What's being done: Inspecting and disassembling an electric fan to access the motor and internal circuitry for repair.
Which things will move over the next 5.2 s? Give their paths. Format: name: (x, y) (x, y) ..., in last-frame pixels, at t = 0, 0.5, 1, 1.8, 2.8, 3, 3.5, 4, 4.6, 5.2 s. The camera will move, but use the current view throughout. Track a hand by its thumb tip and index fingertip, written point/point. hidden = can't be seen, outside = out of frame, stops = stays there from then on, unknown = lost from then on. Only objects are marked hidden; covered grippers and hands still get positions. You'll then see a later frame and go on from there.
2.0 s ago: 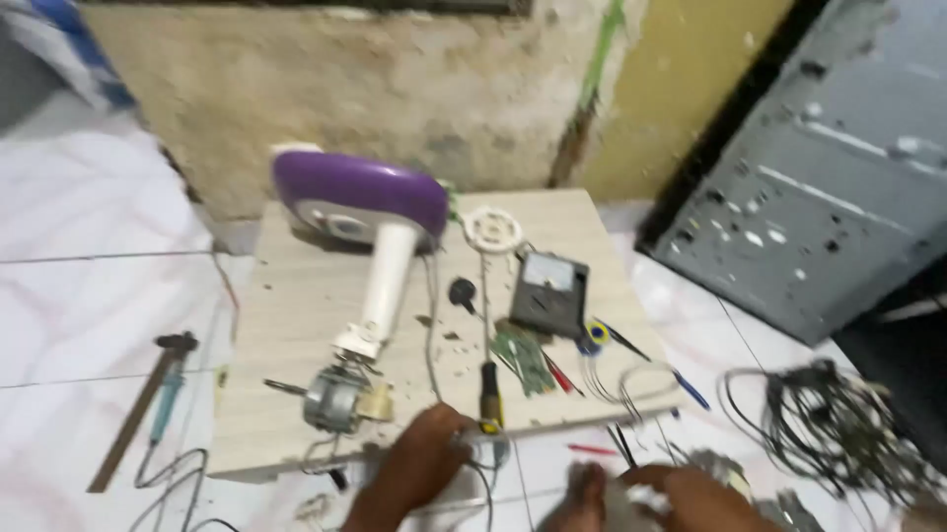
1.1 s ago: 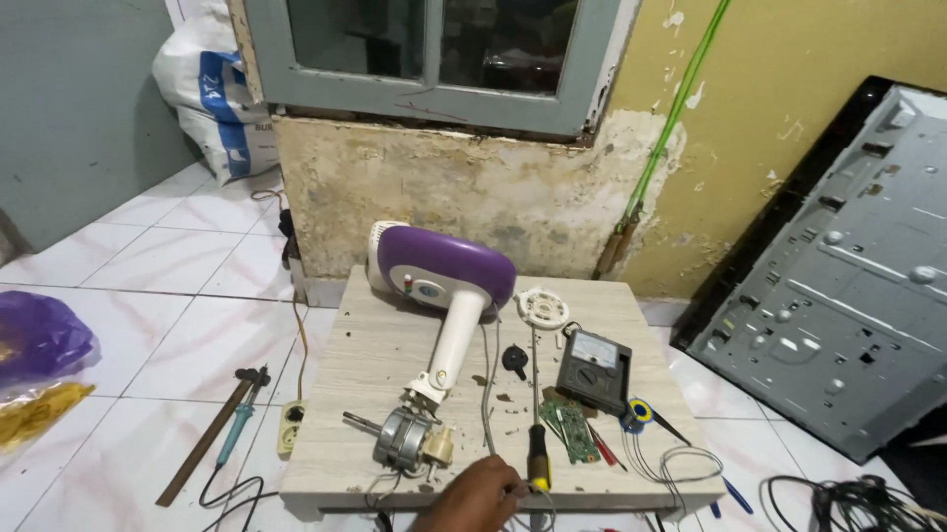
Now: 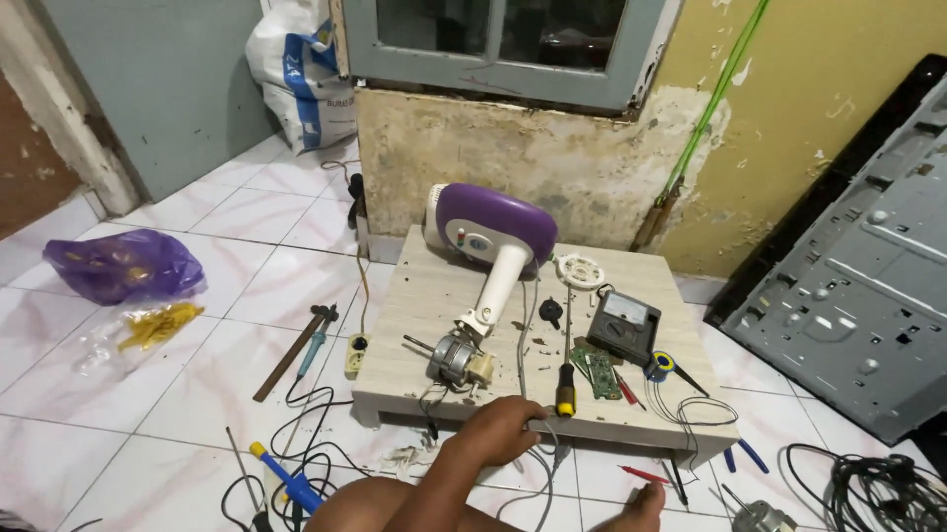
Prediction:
green circuit board with white connectors: (602, 374) (602, 374) (607, 366) (614, 364) (565, 382) (571, 376) (574, 374) stops
grey fan power cord: (528, 414) (531, 434) (533, 412) (528, 366) stops
left hand: (530, 441)/(541, 421) (522, 461)/(534, 435) (536, 433)/(542, 433) (563, 421)/(574, 408) (551, 401)/(554, 386) (556, 405)/(553, 372) (559, 403)/(557, 374) (559, 403)/(556, 373) (559, 406)/(551, 372) (557, 402)/(551, 361)
right hand: (631, 493)/(644, 477) outside (621, 402)/(631, 398) (627, 390)/(631, 388) (580, 422)/(600, 373) (584, 421)/(608, 371) (587, 417)/(611, 373) (589, 419)/(616, 374) (590, 420)/(620, 376) (593, 421)/(629, 375)

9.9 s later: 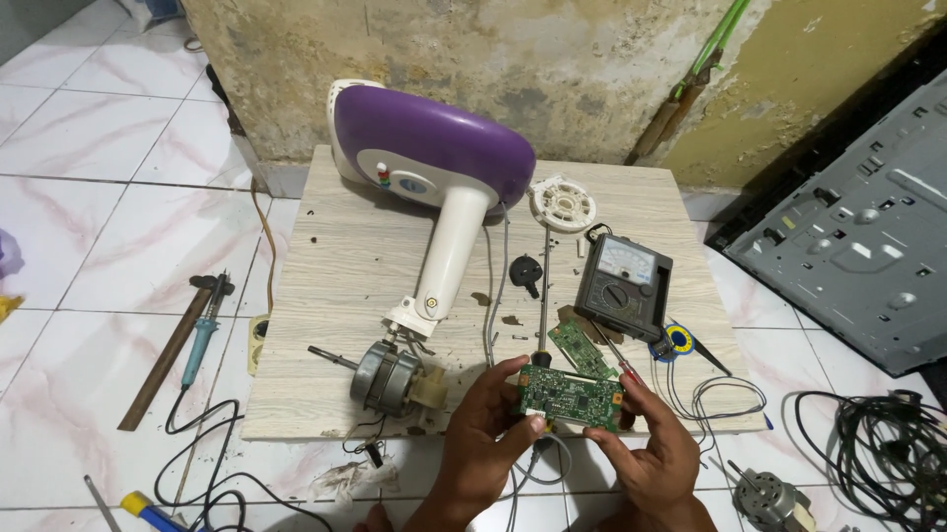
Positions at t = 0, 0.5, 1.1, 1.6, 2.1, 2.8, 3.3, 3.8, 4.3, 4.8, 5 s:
green circuit board with white connectors: (571, 398) (567, 398) (640, 345) (599, 373) (584, 362) stops
long screwdriver with yellow and black handle: (542, 356) (542, 356) (542, 356) (542, 356) (542, 356) (560, 349) (599, 347) (591, 342) (609, 346) (624, 356) (626, 353)
fan motor with cream gearbox: (385, 378) (385, 378) (385, 378) (385, 378) (385, 378) (380, 357) (367, 349) (369, 348) (371, 351) stops
left hand: (539, 428)/(529, 364) (537, 427)/(528, 365) (548, 423)/(544, 433) unknown
right hand: (590, 435)/(629, 382) (586, 433)/(622, 379) (634, 386)/(667, 365) (593, 400)/(631, 384) (560, 439)/(577, 393) (548, 407)/(569, 380) (626, 387)/(615, 371) (626, 386)/(613, 365) (659, 395)/(634, 372) (679, 407)/(656, 379) (678, 411)/(658, 378)

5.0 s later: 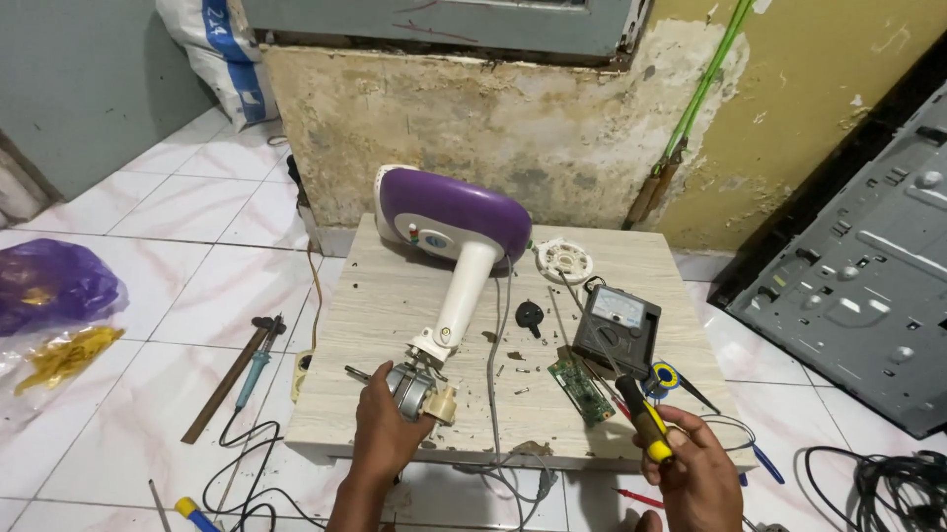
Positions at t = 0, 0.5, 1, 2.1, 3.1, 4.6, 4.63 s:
long screwdriver with yellow and black handle: (626, 386) (612, 395) (625, 390) (649, 435) (659, 416) (471, 453) (468, 457)
left hand: (429, 419)/(386, 365) (431, 422)/(388, 366) (432, 422)/(388, 367) (381, 387)/(391, 384) (434, 418)/(388, 381) (470, 421)/(481, 418) (467, 421)/(480, 418)
right hand: (674, 438)/(657, 411) (667, 433)/(647, 416) (676, 437)/(659, 414) (683, 480)/(707, 457) (680, 449)/(711, 441) (655, 423)/(662, 396) (678, 413)/(687, 392)

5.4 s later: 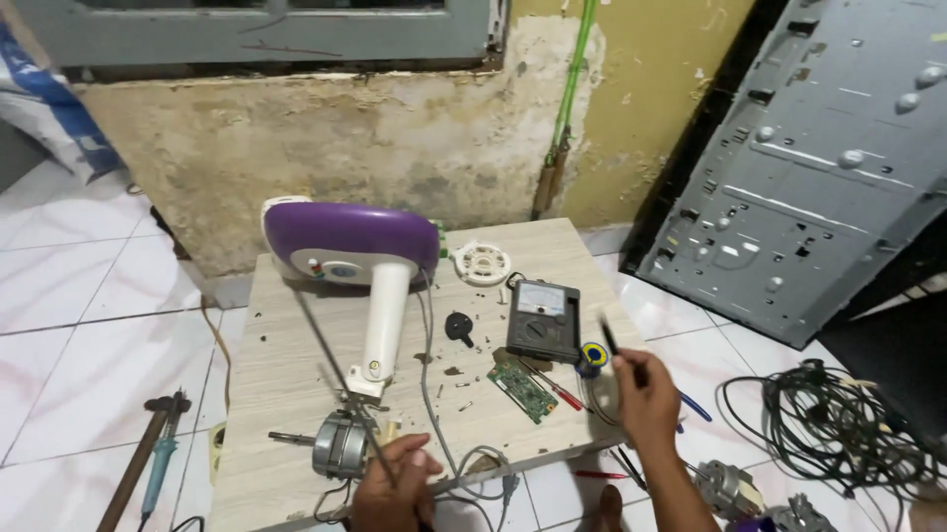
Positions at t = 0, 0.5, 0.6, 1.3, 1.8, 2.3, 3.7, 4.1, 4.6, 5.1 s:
green circuit board with white connectors: (524, 390) (524, 390) (524, 390) (524, 390) (512, 394) (521, 397) (511, 257) (477, 265) stops
long screwdriver with yellow and black handle: (400, 491) (417, 483) (412, 487) (391, 482) (386, 478) (384, 477) (347, 451) (333, 455) (325, 460) (327, 464)
black tweezers: (613, 344) (444, 461) (436, 458) (418, 451) (416, 452) (415, 452) (382, 425) (365, 425) (351, 420) (350, 425)
blue and yellow solder spool: (592, 358) (592, 358) (589, 354) (604, 374) stops
black analog multimeter: (543, 319) (543, 319) (543, 319) (543, 319) (543, 319) (543, 319) (543, 319) (543, 319) (548, 322) (575, 295)
left hand: (419, 461)/(426, 444) (434, 457)/(440, 441) (423, 452)/(428, 435) (396, 441)/(402, 420) (393, 440)/(398, 421) (391, 440)/(397, 420) (353, 417)/(358, 399) (329, 415)/(333, 400) (311, 418)/(318, 396) (313, 420)/(317, 401)
right hand: (615, 368)/(615, 363) (540, 414)/(541, 403) (581, 364)/(585, 351) (581, 381)/(594, 357) (524, 424)/(531, 393) (526, 434)/(542, 389) (542, 264)/(544, 255) (509, 258)/(521, 255) (593, 333)/(602, 318) (619, 298)/(619, 282)

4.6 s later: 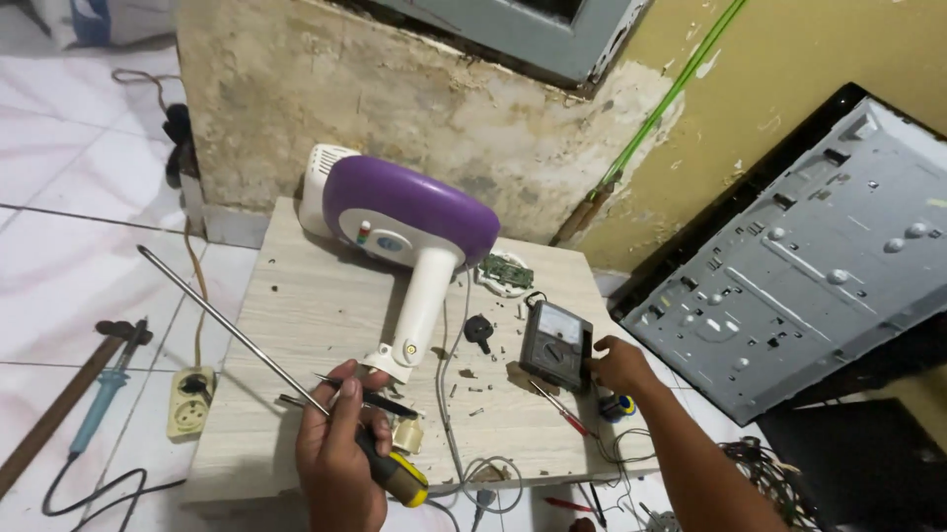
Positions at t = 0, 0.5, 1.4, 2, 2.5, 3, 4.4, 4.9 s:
long screwdriver with yellow and black handle: (354, 437) (345, 442) (334, 453) (317, 457) (313, 450) (310, 454) (311, 450) (312, 446)
black tweezers: (377, 400) (367, 403) (359, 414) (342, 415) (331, 410) stops
black analog multimeter: (558, 344) (575, 324) stops
small red-handled screwdriver: (573, 421) (573, 421) (581, 399) (586, 427) stops
left hand: (349, 389)/(354, 367) (339, 392)/(341, 372) (323, 400)/(326, 374) (301, 405)/(306, 377) (295, 399)/(301, 373) (288, 401)/(295, 375) stops
right hand: (590, 364)/(597, 352) (609, 337)/(611, 322) (584, 410)/(594, 415) (506, 444)/(510, 420) (478, 394)/(480, 379) (459, 409)/(453, 402) (504, 394)/(510, 397) (488, 370)/(487, 362)

